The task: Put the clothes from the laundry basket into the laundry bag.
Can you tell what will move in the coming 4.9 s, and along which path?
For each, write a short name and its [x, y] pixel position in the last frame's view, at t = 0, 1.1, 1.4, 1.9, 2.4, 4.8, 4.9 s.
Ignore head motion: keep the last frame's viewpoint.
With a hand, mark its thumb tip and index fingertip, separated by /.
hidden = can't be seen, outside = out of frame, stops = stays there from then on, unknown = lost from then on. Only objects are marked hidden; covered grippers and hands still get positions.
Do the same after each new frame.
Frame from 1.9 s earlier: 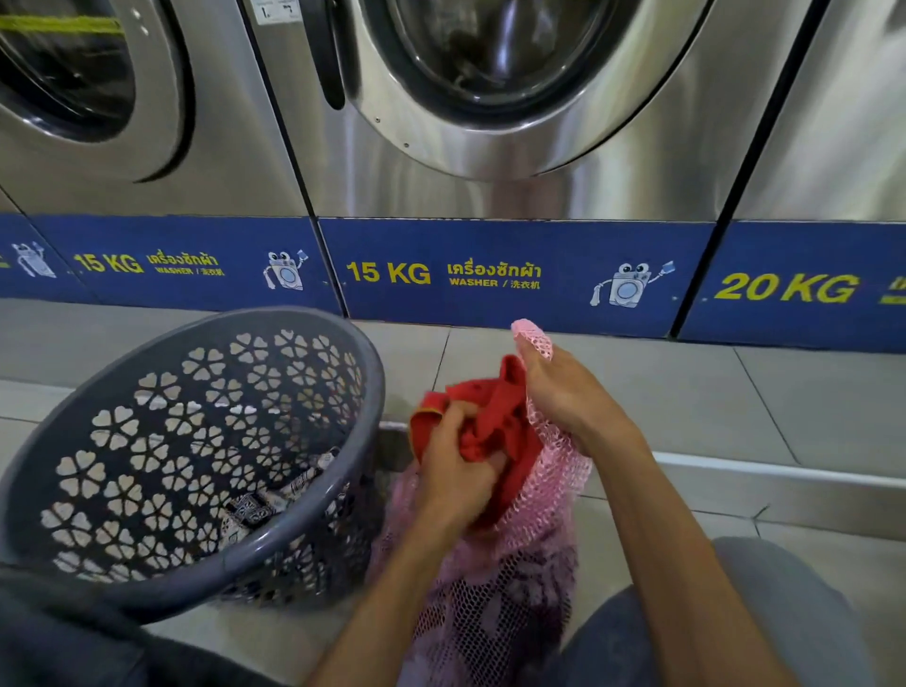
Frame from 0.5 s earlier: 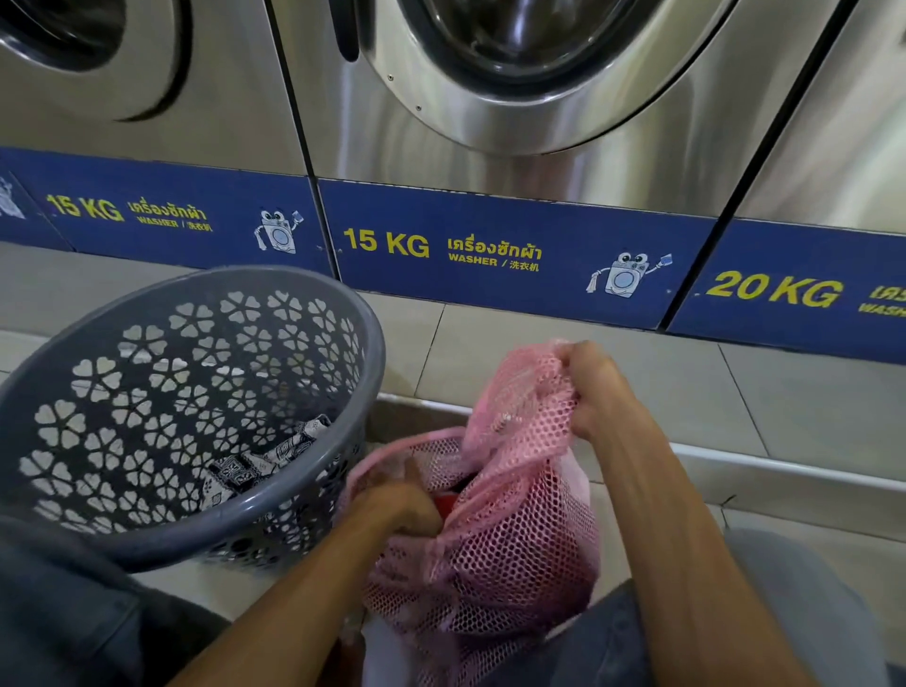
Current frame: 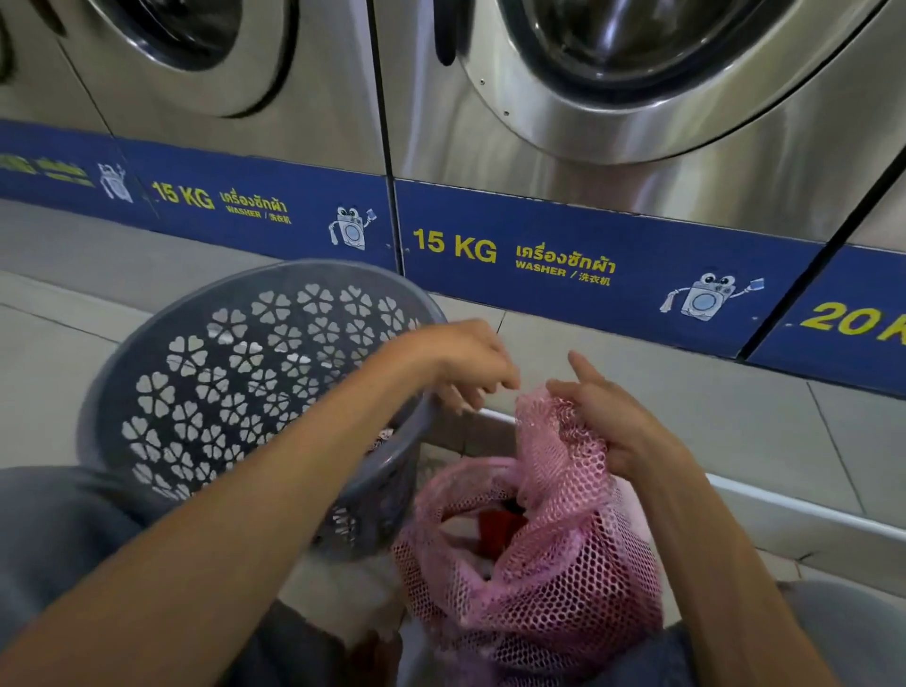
pink mesh laundry bag: [538, 552] [495, 543] [510, 549] [519, 553] [522, 559] [613, 623] [607, 620]
black and white patterned garment: hidden [348, 453] [389, 366] [444, 394] [400, 317] hidden [569, 503]
left hand: [516, 377]/[510, 375] [332, 477]/[326, 471] [383, 334]/[391, 319] [457, 405]/[446, 351] [382, 281]/[432, 240] unknown
right hand: [549, 390]/[565, 357] [477, 362]/[478, 326] [514, 349]/[513, 313] [508, 368]/[488, 365] [522, 355]/[503, 347] [702, 485]/[631, 433] [738, 483]/[668, 418]

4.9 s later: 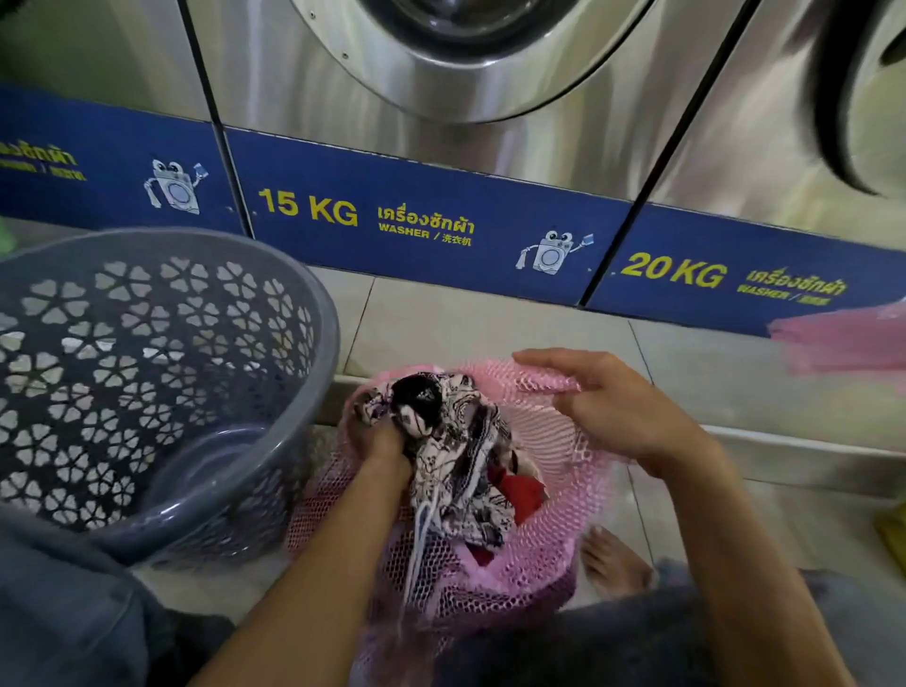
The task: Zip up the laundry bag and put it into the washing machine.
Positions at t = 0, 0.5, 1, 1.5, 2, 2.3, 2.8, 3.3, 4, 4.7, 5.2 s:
pink mesh laundry bag: [474, 545] [458, 545] [437, 556] [456, 546] [463, 550] [451, 553] [439, 535] [439, 539] [444, 530] [444, 544] [446, 563]
black and white patterned garment: [446, 453] [438, 461] [410, 457] [421, 445] [403, 435] [405, 437] hidden hidden hidden hidden hidden
left hand: [397, 413]/[383, 407] [407, 467]/[375, 452] [433, 520]/[408, 539] [462, 521]/[456, 525] [466, 478]/[479, 475] [486, 508]/[479, 511] [445, 442]/[434, 422] [474, 448]/[451, 430] [378, 402]/[386, 420] [376, 410]/[388, 408] [401, 401]/[413, 400]
right hand: [569, 405]/[514, 359] [556, 371]/[553, 353] [490, 384]/[474, 350] [535, 350]/[524, 313] [501, 355]/[489, 324] [491, 358]/[480, 330] [467, 433]/[465, 422] [474, 422]/[467, 428] [537, 479]/[541, 482] [390, 594]/[407, 596] [386, 479]/[391, 503]

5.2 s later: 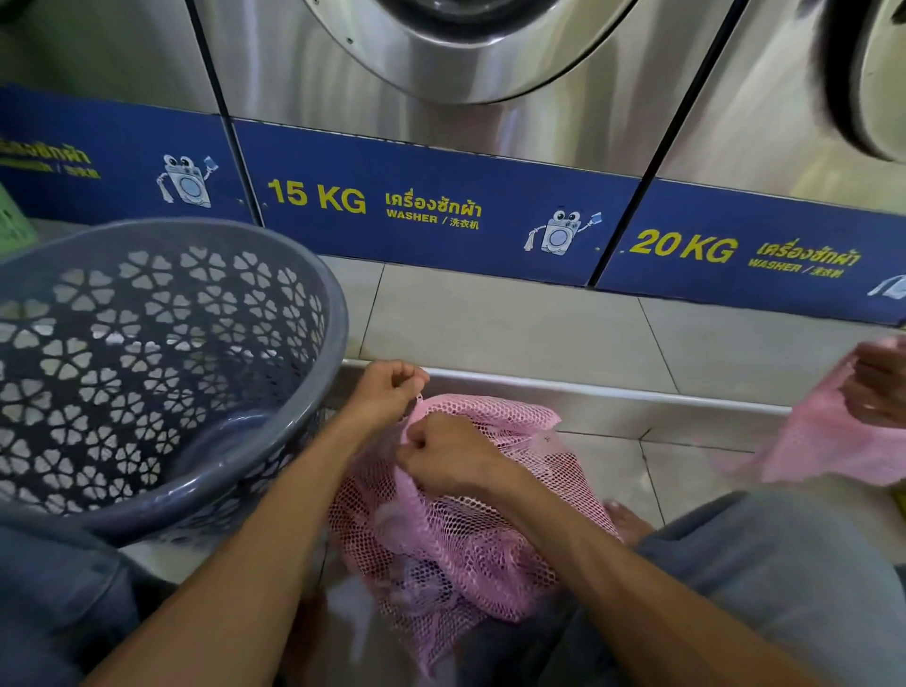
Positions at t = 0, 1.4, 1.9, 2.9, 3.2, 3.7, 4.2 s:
pink mesh laundry bag: [467, 531] [459, 540] [459, 525] [504, 380] [517, 252] [458, 284] [456, 287]
left hand: [418, 380]/[429, 378] [445, 440]/[429, 441] [405, 452]/[364, 436] [495, 276]/[470, 274] [500, 144]/[474, 163] [432, 249]/[408, 257] [427, 245]/[404, 256]
right hand: [407, 453]/[413, 475] [460, 461]/[487, 422] [481, 523]/[564, 449] [612, 297]/[598, 277] [607, 168]/[584, 159] [477, 291]/[496, 242] [476, 294]/[508, 248]

